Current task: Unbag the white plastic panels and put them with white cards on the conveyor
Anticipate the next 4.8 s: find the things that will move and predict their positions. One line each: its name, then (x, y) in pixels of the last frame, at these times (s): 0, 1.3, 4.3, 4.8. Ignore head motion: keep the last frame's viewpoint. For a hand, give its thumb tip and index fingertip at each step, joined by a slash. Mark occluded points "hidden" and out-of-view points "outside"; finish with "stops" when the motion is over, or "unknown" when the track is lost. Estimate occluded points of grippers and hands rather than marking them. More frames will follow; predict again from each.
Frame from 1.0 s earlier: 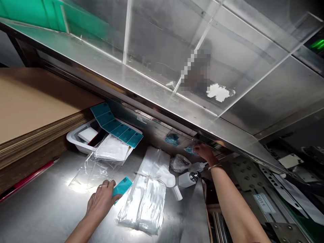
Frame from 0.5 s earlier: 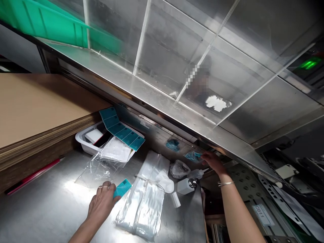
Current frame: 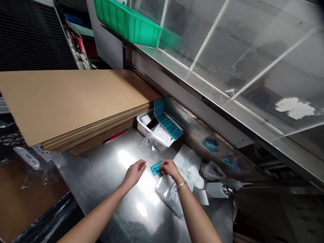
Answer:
small teal card: (157, 168) outside hidden hidden
left hand: (146, 165)/(147, 164) outside outside unknown
right hand: (159, 166)/(159, 167) outside outside unknown

